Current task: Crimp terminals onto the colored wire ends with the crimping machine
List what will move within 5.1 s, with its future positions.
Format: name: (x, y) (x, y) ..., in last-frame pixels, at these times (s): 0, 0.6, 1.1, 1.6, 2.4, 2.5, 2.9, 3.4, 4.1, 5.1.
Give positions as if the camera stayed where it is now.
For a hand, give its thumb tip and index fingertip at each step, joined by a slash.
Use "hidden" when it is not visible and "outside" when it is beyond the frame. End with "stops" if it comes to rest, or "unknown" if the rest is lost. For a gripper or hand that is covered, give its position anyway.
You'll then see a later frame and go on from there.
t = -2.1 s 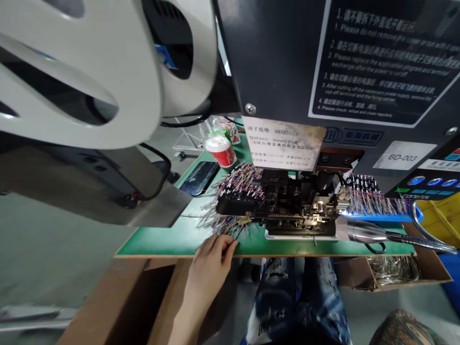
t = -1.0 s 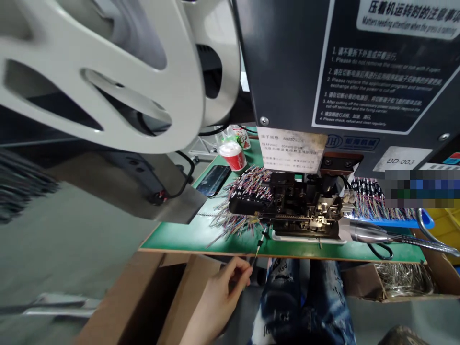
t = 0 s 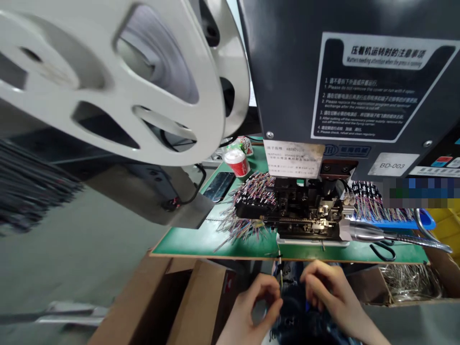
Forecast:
black cable with colored wire ends: (278, 270) (327, 259) (317, 258) (315, 261) (316, 271) (315, 272) (311, 277) (316, 267) (319, 256) (314, 242)
left hand: (276, 299)/(275, 303) (312, 272)/(313, 262) (314, 253)/(315, 259) (314, 255)/(312, 259) (311, 263)/(309, 271) (308, 262)/(307, 270) (305, 273)/(306, 284) (310, 252)/(311, 265) (322, 264)/(321, 263) (314, 255)/(320, 250)
right hand: (302, 275)/(297, 281) (324, 269)/(319, 272) (318, 262)/(309, 271) (316, 265)/(312, 262) (315, 280)/(311, 273) (315, 280)/(310, 270) (316, 275)/(306, 278) (317, 265)/(312, 257) (320, 255)/(315, 250) (316, 233)/(312, 234)

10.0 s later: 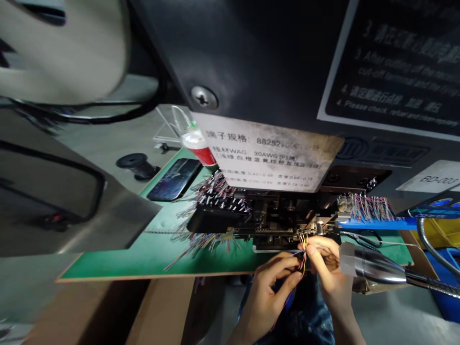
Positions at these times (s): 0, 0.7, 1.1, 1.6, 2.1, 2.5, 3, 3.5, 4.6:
black cable with colored wire ends: (303, 260) (302, 260) (303, 261) (302, 260) (301, 266) (305, 261) (305, 260) (302, 264) (301, 271)
left hand: (300, 272)/(307, 269) (299, 274)/(306, 270) (302, 278)/(304, 276) (301, 273)/(305, 271) (295, 285)/(302, 285) (299, 272)/(307, 270) (298, 271)/(305, 270) (299, 278)/(306, 275) (292, 285)/(301, 287)
right hand: (307, 246)/(303, 244) (308, 247)/(303, 246) (307, 249)/(305, 249) (306, 244)/(303, 244) (307, 254)/(304, 255) (309, 244)/(304, 244) (307, 244)/(303, 241) (307, 250)/(307, 251) (306, 256)/(305, 263)

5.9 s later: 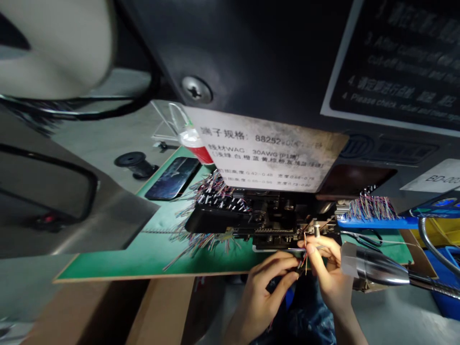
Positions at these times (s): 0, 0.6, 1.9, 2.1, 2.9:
black cable with colored wire ends: (303, 261) (302, 263) (301, 267) (303, 262) (304, 270)
right hand: (308, 245)/(304, 241) (306, 247)/(301, 244) (305, 252)/(303, 253) (307, 246)/(303, 241) (307, 258)/(302, 252)

